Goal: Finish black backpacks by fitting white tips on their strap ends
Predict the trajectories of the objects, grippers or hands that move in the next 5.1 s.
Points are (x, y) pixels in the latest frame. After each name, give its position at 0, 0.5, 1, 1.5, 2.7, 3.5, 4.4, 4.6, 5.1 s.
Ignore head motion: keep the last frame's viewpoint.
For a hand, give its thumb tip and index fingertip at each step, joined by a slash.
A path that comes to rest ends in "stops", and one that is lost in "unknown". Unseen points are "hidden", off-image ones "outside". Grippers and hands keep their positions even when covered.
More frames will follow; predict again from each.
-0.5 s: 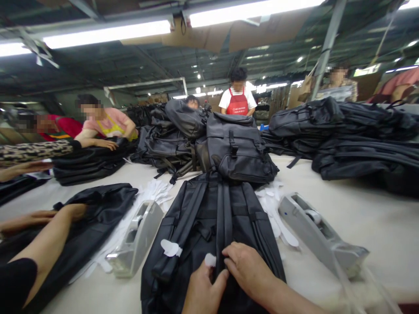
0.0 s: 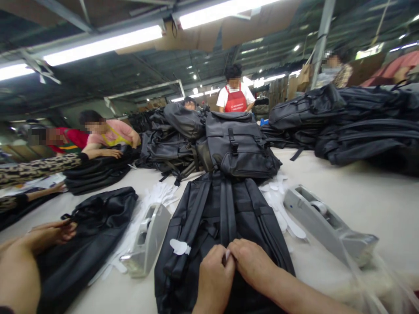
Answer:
white strap tip: (227, 254) (235, 260) (242, 262) (242, 259) (239, 258) (240, 258) (238, 259) (240, 257) (240, 256)
left hand: (227, 255)/(228, 266) (230, 265)/(235, 253) (233, 260)/(233, 261) (235, 259)/(234, 261) (236, 258)/(237, 263) (238, 255)/(238, 265) (238, 262)/(244, 255) (238, 261)/(243, 253) (237, 259)/(235, 263)
right hand: (237, 256)/(232, 260) (244, 261)/(232, 245) (251, 264)/(244, 259) (250, 257)/(244, 251) (250, 269)/(235, 253) (246, 260)/(245, 264) (249, 257)/(249, 266) (250, 257)/(250, 263) (250, 258)/(250, 262)

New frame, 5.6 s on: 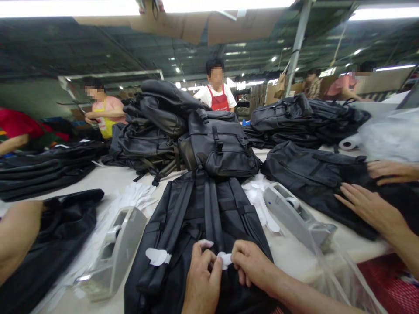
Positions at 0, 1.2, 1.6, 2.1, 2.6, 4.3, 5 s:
black backpack: (203, 247) (203, 247) (203, 247) (203, 247) (203, 247) (205, 239) (203, 215)
left hand: (217, 257)/(218, 269) (214, 259)/(216, 270) (214, 260)/(217, 270) (213, 258)/(215, 266) (212, 262)/(206, 247) (156, 254)/(154, 243) (173, 192)/(167, 200)
right hand: (235, 259)/(234, 264) (237, 255)/(236, 262) (228, 257)/(233, 267) (231, 256)/(237, 271) (237, 258)/(234, 261) (235, 207)/(234, 199) (228, 187)/(227, 189)

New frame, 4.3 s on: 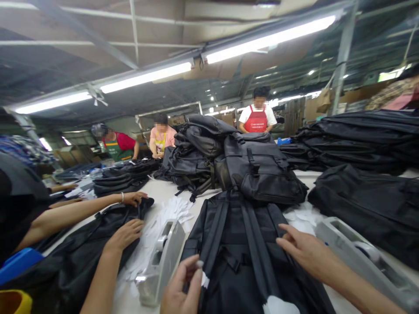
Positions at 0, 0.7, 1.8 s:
black backpack: (245, 270) (240, 239) (245, 237)
white strap tip: (280, 306) hidden outside
left hand: (201, 272)/(198, 260) (210, 210)/(204, 218) (170, 192)/(169, 188)
right hand: (279, 239)/(277, 229) (267, 213)/(266, 215) (276, 156)/(273, 148)

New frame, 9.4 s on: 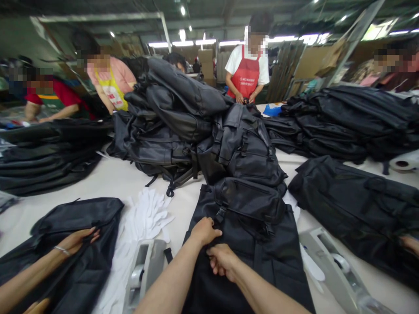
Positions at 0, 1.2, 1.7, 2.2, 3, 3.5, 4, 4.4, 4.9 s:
black backpack: (244, 257) (239, 258) (239, 260) (237, 266) (241, 257) (243, 258) (249, 255) stops
left hand: (220, 233)/(215, 225) (217, 239)/(213, 232) (217, 249)/(214, 228) (234, 241)/(234, 236) (267, 239)/(257, 224) (268, 231)/(259, 226) (269, 234)/(264, 228) (267, 236)/(265, 229) (265, 228)/(262, 227)
right hand: (210, 250)/(210, 253) (222, 221)/(224, 229) (219, 208)/(220, 216) (267, 266)/(274, 281) (267, 308)/(269, 312) (262, 303)/(261, 309) (273, 275)/(271, 282) (271, 234)/(266, 235) (265, 238)/(263, 237)

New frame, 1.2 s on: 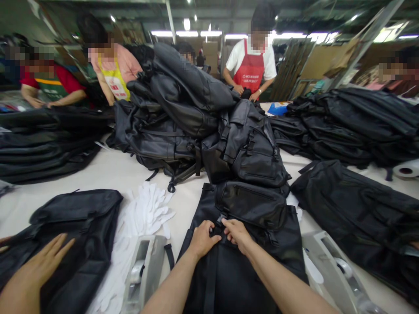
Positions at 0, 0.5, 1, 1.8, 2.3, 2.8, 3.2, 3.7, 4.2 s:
black backpack: (241, 257) (240, 259) (239, 266) (243, 257) (245, 258) (252, 255) stops
left hand: (219, 237)/(215, 230) (219, 247)/(216, 226) (237, 241)/(237, 236) (269, 240)/(260, 224) (271, 232)/(262, 226) (272, 235)/(266, 228) (271, 237)/(268, 230) (268, 229)/(265, 227) (274, 223)/(267, 225)
right hand: (224, 219)/(226, 228) (222, 206)/(223, 214) (269, 266)/(275, 282) (268, 308)/(270, 312) (263, 303)/(262, 309) (277, 277)/(274, 283) (274, 235)/(269, 235) (268, 239)/(266, 238) (267, 240)/(268, 244)

